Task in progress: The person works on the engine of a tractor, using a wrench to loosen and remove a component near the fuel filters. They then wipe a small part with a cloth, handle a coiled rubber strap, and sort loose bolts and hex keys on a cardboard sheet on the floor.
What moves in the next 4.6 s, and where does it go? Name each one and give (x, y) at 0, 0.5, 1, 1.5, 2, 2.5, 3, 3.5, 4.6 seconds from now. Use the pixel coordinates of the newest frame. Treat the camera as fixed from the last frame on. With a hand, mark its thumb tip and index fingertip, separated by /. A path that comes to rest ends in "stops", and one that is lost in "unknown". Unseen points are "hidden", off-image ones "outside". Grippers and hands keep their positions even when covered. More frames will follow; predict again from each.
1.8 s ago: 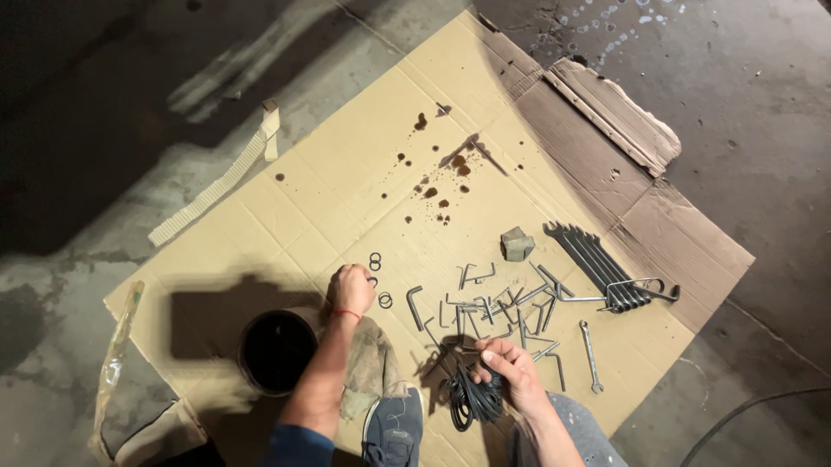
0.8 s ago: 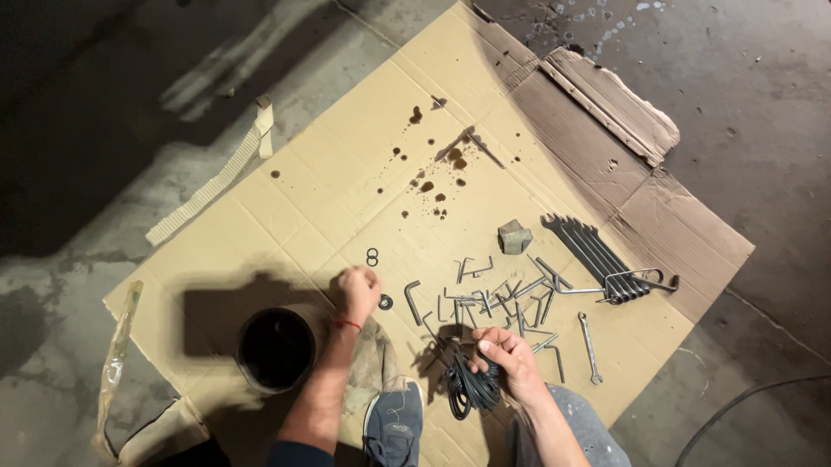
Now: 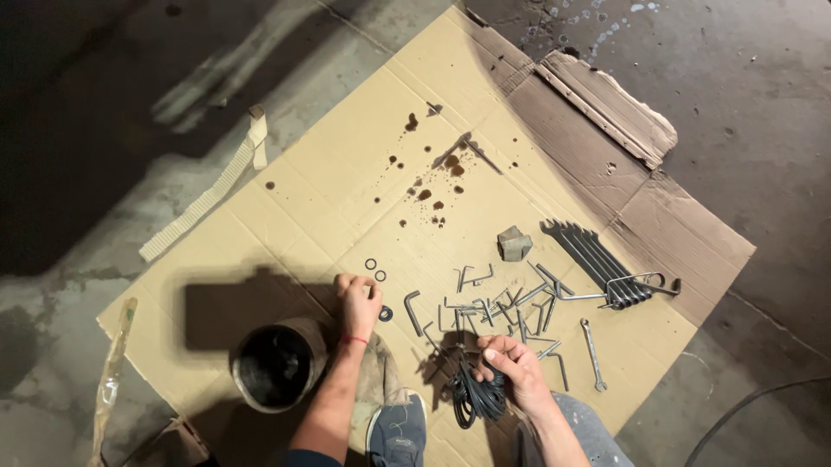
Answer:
bundle of black rubber rings on a wire: (476, 393) (471, 394) (462, 378) (450, 388) (448, 394) (444, 393) (442, 394) stops
small black O-ring: (380, 275) (380, 275) (380, 275) (384, 283) (381, 287) (376, 287) stops
left hand: (377, 283)/(371, 279) (376, 275)/(366, 265) (375, 283)/(366, 274) (382, 291)/(374, 283) (382, 297)/(370, 286) (376, 296)/(366, 286) stops
right hand: (489, 353)/(493, 361) (485, 354)/(488, 364) (469, 341)/(473, 352) (460, 354)/(463, 362) (458, 360)/(461, 368) (456, 359)/(457, 366) stops

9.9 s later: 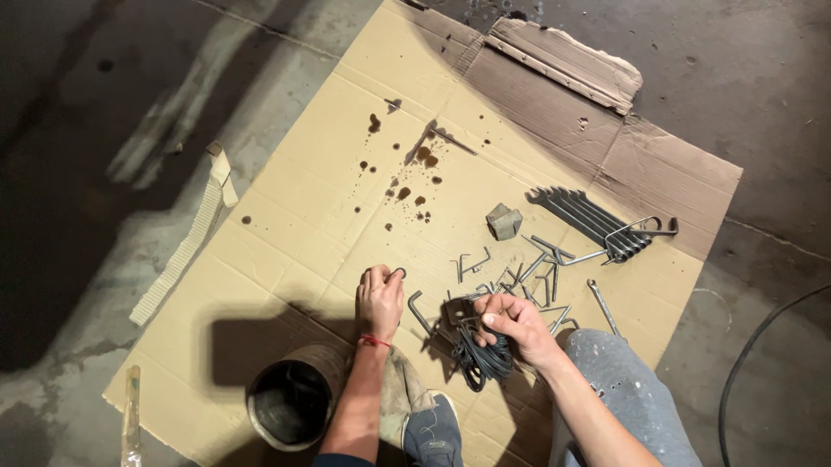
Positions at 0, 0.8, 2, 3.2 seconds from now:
small black O-ring: (399, 272) (405, 254) (591, 329) (615, 327)
left hand: (402, 284)/(401, 275) (409, 263)/(412, 255) (637, 378)/(640, 346) (614, 360)/(636, 312)
right hand: (488, 318)/(491, 323) (460, 321)/(463, 324) (604, 364)/(601, 299) (691, 362)/(595, 300)

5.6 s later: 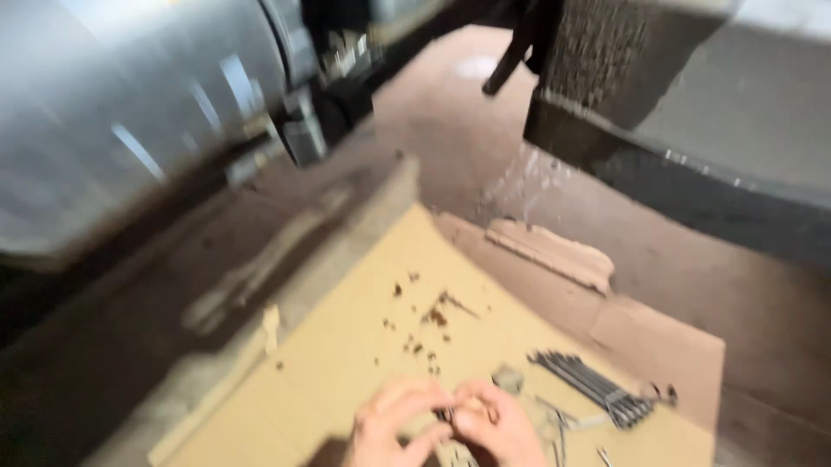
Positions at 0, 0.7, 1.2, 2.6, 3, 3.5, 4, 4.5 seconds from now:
small black O-ring: (444, 415) outside outside outside stops
left hand: (435, 442)/(436, 417) outside outside outside outside outside outside outside
right hand: (460, 442)/(452, 421) outside outside outside outside outside outside outside

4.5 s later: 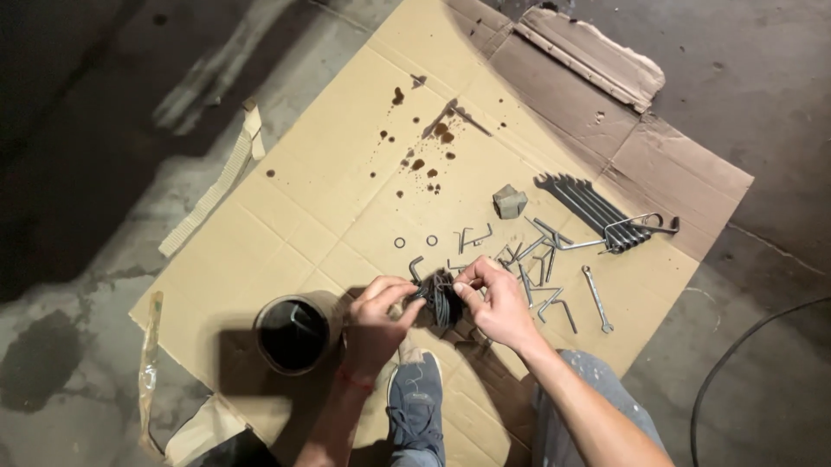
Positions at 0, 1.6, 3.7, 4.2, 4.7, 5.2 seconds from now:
bundle of black rubber rings on a wire: (441, 301) outside hidden hidden hidden hidden
round metal can: (295, 332) (295, 332) (295, 332) (430, 249) (395, 250) (451, 216)
left hand: (421, 302)/(414, 287) outside (343, 215)/(346, 199) (444, 273)/(458, 292) (424, 267)/(430, 268) (440, 227)/(410, 197)
right hand: (459, 288)/(464, 287) outside unknown

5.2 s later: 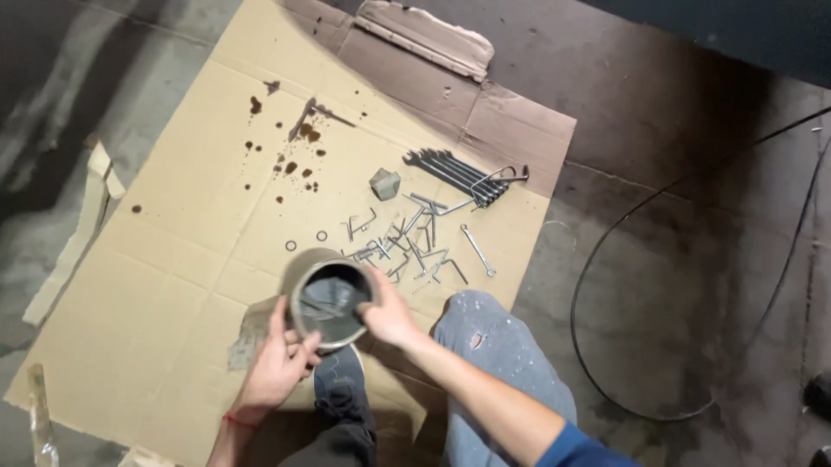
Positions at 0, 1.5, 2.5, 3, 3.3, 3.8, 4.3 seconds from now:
round metal can: (332, 302) (199, 308) (244, 235) stops
dirty beige rag: (253, 335) (234, 375) (241, 327) stops
small brown sandpaper piece: hidden (255, 283) (230, 329) (218, 321) (227, 314) (242, 302) (237, 310)
left hand: (305, 334)/(278, 302) (271, 360)/(272, 355) (243, 330)/(218, 325) (229, 305)/(202, 302) (254, 303)/(234, 289) (249, 309)/(232, 302) (233, 328)/(221, 329)
right hand: (360, 311)/(368, 267) (337, 270)/(341, 244) (424, 350)/(433, 334) (412, 356)/(424, 341) (415, 361)/(426, 348) (362, 253)/(364, 254) (332, 227)/(331, 223)

